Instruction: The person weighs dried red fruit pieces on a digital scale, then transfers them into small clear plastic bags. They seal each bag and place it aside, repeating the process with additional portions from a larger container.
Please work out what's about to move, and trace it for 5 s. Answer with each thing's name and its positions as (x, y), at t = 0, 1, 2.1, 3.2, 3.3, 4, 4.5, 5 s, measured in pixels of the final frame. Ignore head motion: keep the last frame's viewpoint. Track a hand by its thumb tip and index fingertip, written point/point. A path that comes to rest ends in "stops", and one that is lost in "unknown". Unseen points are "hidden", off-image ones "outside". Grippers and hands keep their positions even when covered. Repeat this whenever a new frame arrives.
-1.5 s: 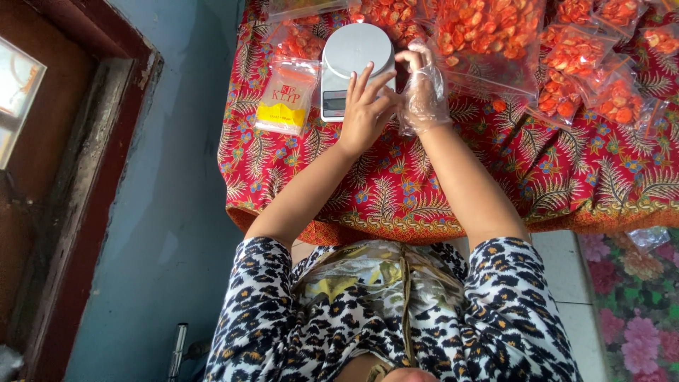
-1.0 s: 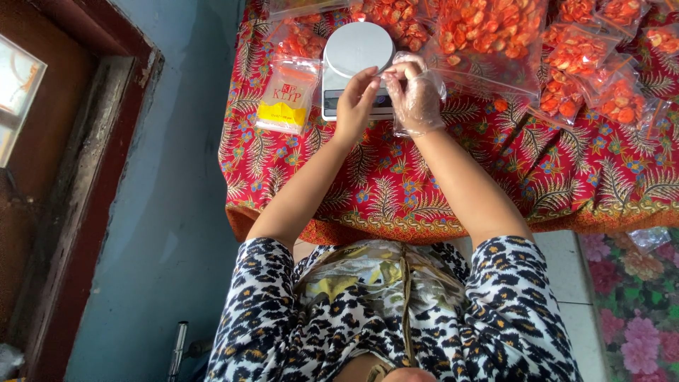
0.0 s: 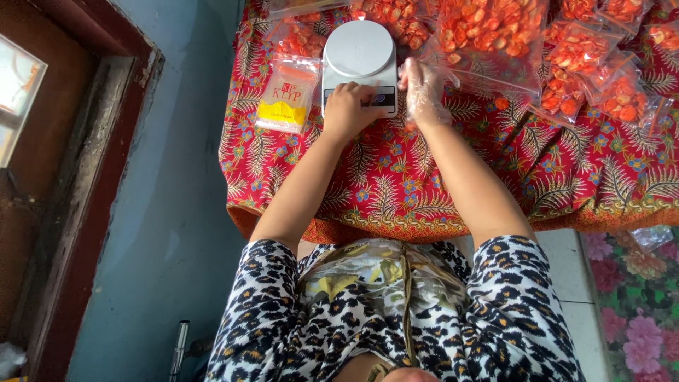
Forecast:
small clear zip bag: (366, 89) (366, 81) (366, 84) (363, 77) (364, 76) (366, 78) (363, 78) (359, 77)
left hand: (383, 110)/(374, 91) (360, 82)/(359, 71) (371, 84)/(371, 82) (374, 90)/(373, 83) (370, 86)/(370, 79) (376, 90)/(373, 84) (363, 80)/(370, 79) (361, 81)/(365, 79)
right hand: (410, 58)/(403, 80) (400, 74)/(393, 81) (373, 84)/(370, 78) (377, 81)/(375, 80) (375, 82)/(372, 80) (378, 77)/(373, 80) (373, 83)/(370, 76) (366, 94)/(366, 82)

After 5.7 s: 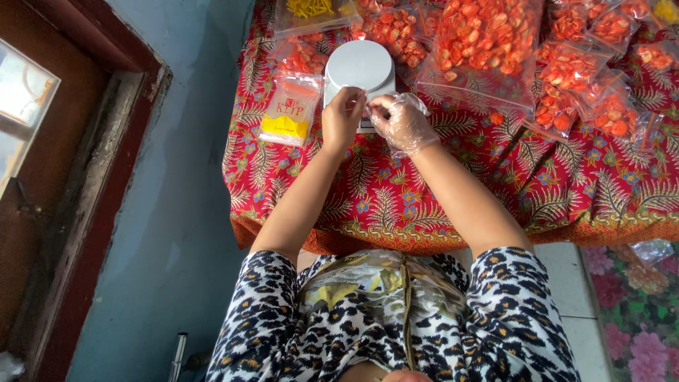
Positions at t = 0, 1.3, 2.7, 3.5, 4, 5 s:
small clear zip bag: (363, 103) (374, 105) (372, 101) (380, 103) (357, 100) (340, 92)
left hand: (360, 99)/(362, 92) (377, 105)/(375, 109) (364, 98)/(365, 92) (388, 134)/(380, 78) (368, 111)/(362, 90) (365, 94)/(324, 71)
right hand: (369, 109)/(368, 105) (371, 105)/(371, 103) (385, 98)/(384, 84) (378, 113)/(384, 93) (430, 107)/(431, 108) (449, 76)/(443, 84)

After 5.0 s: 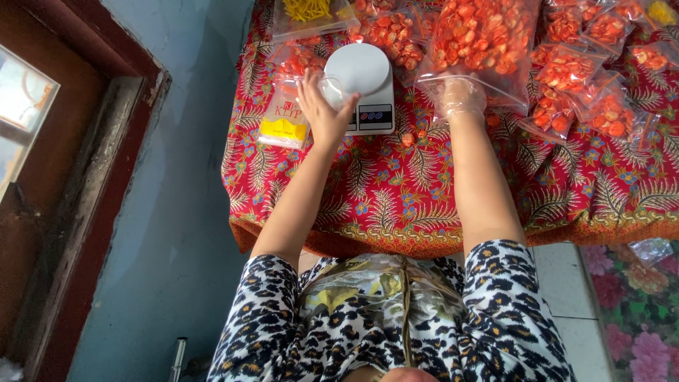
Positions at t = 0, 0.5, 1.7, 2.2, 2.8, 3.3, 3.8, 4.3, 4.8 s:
small clear zip bag: (335, 93) (338, 91) (364, 104) (354, 101) stops
large zip bag of dried red pieces: (480, 51) (482, 51) (479, 56) (479, 57) (477, 63) stops
left hand: (360, 96)/(320, 73) (359, 94)/(326, 67) (377, 117)/(361, 94) (370, 111)/(351, 90) stops
right hand: (444, 77)/(438, 85) (445, 86)/(440, 92) (414, 99)/(424, 102) (439, 91)/(441, 78) (458, 88)/(480, 62) (451, 85)/(457, 81) (448, 82)/(456, 72) (476, 69)/(470, 71) (462, 77)/(467, 72)

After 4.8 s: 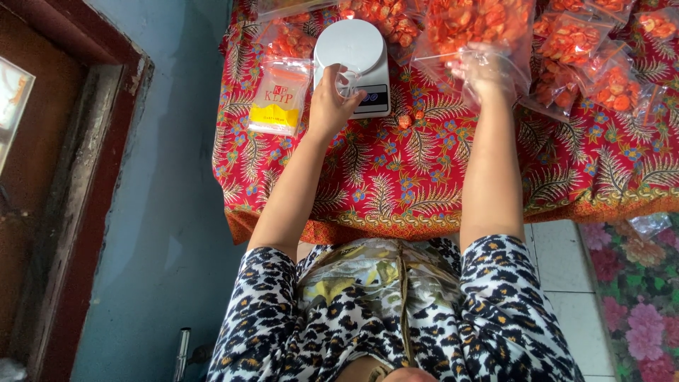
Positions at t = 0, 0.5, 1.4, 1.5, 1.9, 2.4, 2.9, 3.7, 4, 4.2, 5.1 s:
small clear zip bag: (347, 83) (358, 88) (368, 98) (366, 97) (367, 93) (362, 91) (332, 107) (339, 111) (334, 110) (335, 112) (340, 112)
pinch of dried red pieces: hidden (421, 93) (374, 98) (370, 97) (369, 95) (362, 97) (332, 101) (349, 122) stops
single dried red slice: (404, 121) (404, 121) (404, 121) (404, 121) (404, 121) (404, 121) (404, 121) (421, 113) (427, 110) (431, 108) (432, 106)
left hand: (363, 94)/(345, 72) (367, 105)/(353, 73) (380, 116)/(365, 84) (381, 114)/(363, 83) (379, 112)/(362, 81) (381, 104)/(359, 78) (322, 74)/(338, 66) (328, 76)/(332, 70) (315, 71)/(325, 62) (320, 71)/(330, 63) (329, 71)/(337, 65)
right hand: (458, 53)/(463, 47) (437, 89)/(428, 84) (391, 78)/(385, 75) (391, 80)/(384, 71) (380, 83)/(381, 62) (381, 81)/(373, 62) (403, 86)/(400, 85) (364, 120)/(362, 126) (392, 112)/(399, 120) (424, 94)/(434, 106) (451, 58)/(449, 61)

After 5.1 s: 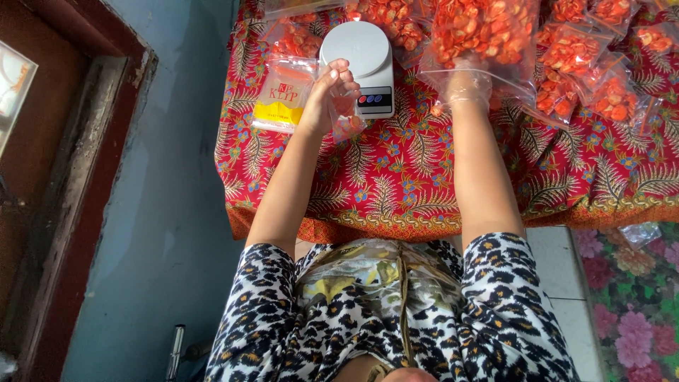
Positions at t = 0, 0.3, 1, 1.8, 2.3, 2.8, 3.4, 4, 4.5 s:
small clear zip bag: (346, 112) (345, 114) (345, 117) (342, 118) (348, 136) (343, 132) stops
pinch of dried red pieces: (352, 123) (351, 124) (349, 127) (349, 132) (349, 144) (345, 141) stops
pinch of dried red pieces: hidden hidden (449, 65) (448, 86) (368, 85) (349, 94) (349, 99) (345, 111) (348, 102)
left hand: (337, 71)/(345, 65) (339, 73)/(347, 67) (345, 78)/(351, 72) (330, 78)/(361, 78) (348, 126)/(386, 114) (342, 126)/(370, 121) (339, 124)/(372, 110) (327, 117)/(374, 96) (314, 104)/(366, 104)
right hand: (457, 63)/(454, 66) (462, 74)/(471, 50) (446, 69)/(448, 70) (442, 93)/(449, 87) (368, 99)/(364, 83) (352, 102)/(347, 95) (358, 98)/(351, 91) (353, 114)/(351, 111) (340, 117)/(348, 117)

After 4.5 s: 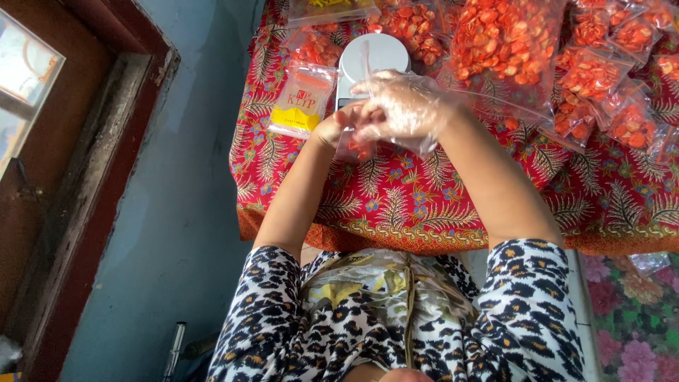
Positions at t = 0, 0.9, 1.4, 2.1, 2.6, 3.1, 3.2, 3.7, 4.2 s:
small clear zip bag: (358, 140) (370, 66) (368, 55) (374, 53) (362, 72) (365, 72) (365, 74) (364, 75) (365, 85)
pinch of dried red pieces: (369, 111) (374, 96) (370, 83) (388, 74) (382, 86) (384, 90) stops
left hand: (336, 111)/(386, 114) (370, 90)/(374, 77) (361, 81)/(359, 78) (380, 94)/(381, 73) (378, 94)/(377, 83) (376, 102)/(379, 86) (376, 102)/(379, 88) (373, 105)/(384, 85) (380, 114)/(388, 82)
right hand: (361, 126)/(369, 125) (388, 95)/(383, 79) (383, 99)/(388, 86) (395, 84)/(394, 74) (390, 87)/(390, 77) (393, 86)/(392, 79) (393, 87)/(391, 81) (393, 88)/(394, 82) (381, 104)/(387, 94)

